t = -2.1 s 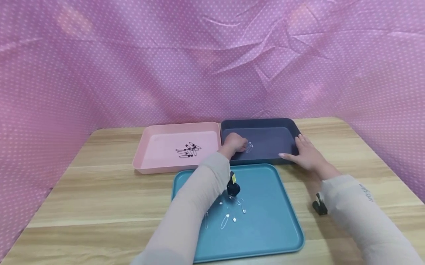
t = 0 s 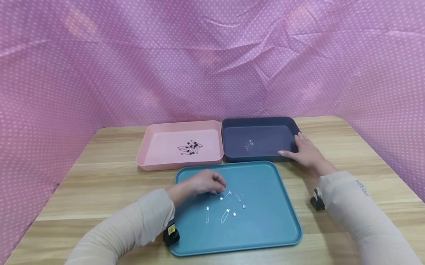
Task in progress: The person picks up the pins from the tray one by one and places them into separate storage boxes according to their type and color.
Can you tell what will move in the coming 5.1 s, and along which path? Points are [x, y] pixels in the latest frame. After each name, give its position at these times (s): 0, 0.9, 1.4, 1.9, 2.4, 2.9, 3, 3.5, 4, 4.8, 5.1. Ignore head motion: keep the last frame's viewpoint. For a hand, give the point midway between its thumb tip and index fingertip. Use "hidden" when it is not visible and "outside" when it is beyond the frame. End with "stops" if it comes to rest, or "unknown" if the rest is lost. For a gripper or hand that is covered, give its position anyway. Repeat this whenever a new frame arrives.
silver safety pin: [224, 195] [227, 191] [233, 177] [239, 151] [246, 139] [255, 142] [257, 143] [262, 146] [259, 147] stops
left hand: [222, 188] [219, 192] [227, 179] [234, 156] [242, 141] [250, 144] [251, 145] [255, 147] [254, 143] [246, 148] [241, 158]

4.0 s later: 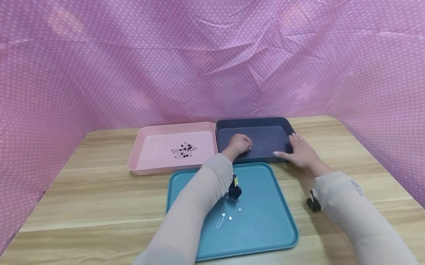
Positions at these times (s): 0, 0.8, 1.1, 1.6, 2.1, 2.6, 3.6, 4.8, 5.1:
silver safety pin: [232, 201] [232, 201] [232, 201] [232, 201] [232, 201] [233, 202] [230, 195] [238, 154] [242, 145]
left hand: [249, 144] [240, 150] [236, 160] [229, 178] [225, 192] [226, 200] [223, 192] [231, 154] [235, 145]

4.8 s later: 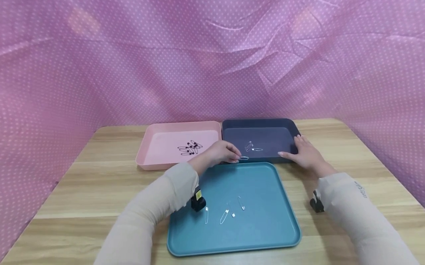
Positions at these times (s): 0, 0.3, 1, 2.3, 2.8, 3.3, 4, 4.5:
silver safety pin: [243, 158] [248, 149] [249, 142] [246, 149] stops
left hand: [237, 157] [241, 148] [243, 143] [244, 143] [234, 154] [219, 169] [206, 194] [204, 202]

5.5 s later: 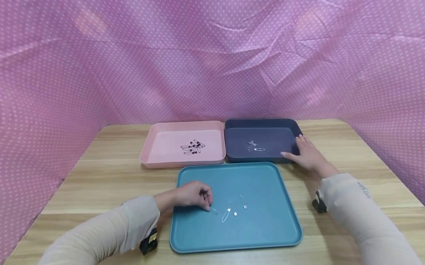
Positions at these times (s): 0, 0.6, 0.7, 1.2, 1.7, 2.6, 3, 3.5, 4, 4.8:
silver safety pin: [213, 210] [223, 185] [224, 181] [236, 159] [247, 145] stops
left hand: [207, 206] [217, 182] [220, 179] [230, 157] [240, 143] [243, 145] [242, 145] [242, 143] [240, 151] [229, 180]

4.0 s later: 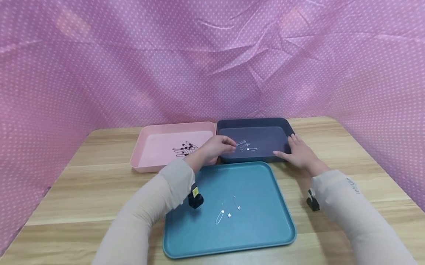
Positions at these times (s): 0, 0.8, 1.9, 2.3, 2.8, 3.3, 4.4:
silver safety pin: [220, 217] [220, 217] [220, 217] [219, 215] [219, 216] [222, 198] [244, 145]
left hand: [233, 147] [223, 175] [216, 214] [215, 215] [214, 216] [217, 198] [240, 146]

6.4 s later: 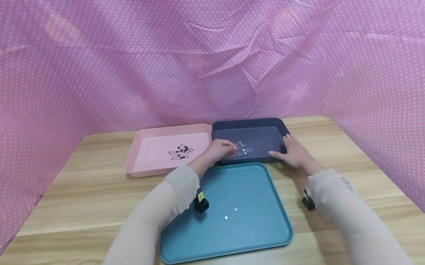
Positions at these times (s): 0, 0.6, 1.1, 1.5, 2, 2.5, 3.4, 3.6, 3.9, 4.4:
silver safety pin: [222, 212] [222, 212] [222, 212] [222, 212] [222, 214] [223, 211] [234, 156] [238, 150] [240, 145] [242, 146]
left hand: [234, 149] [226, 168] [221, 189] [219, 202] [219, 213] [218, 211] [230, 158] [233, 149] [235, 145] [238, 147]

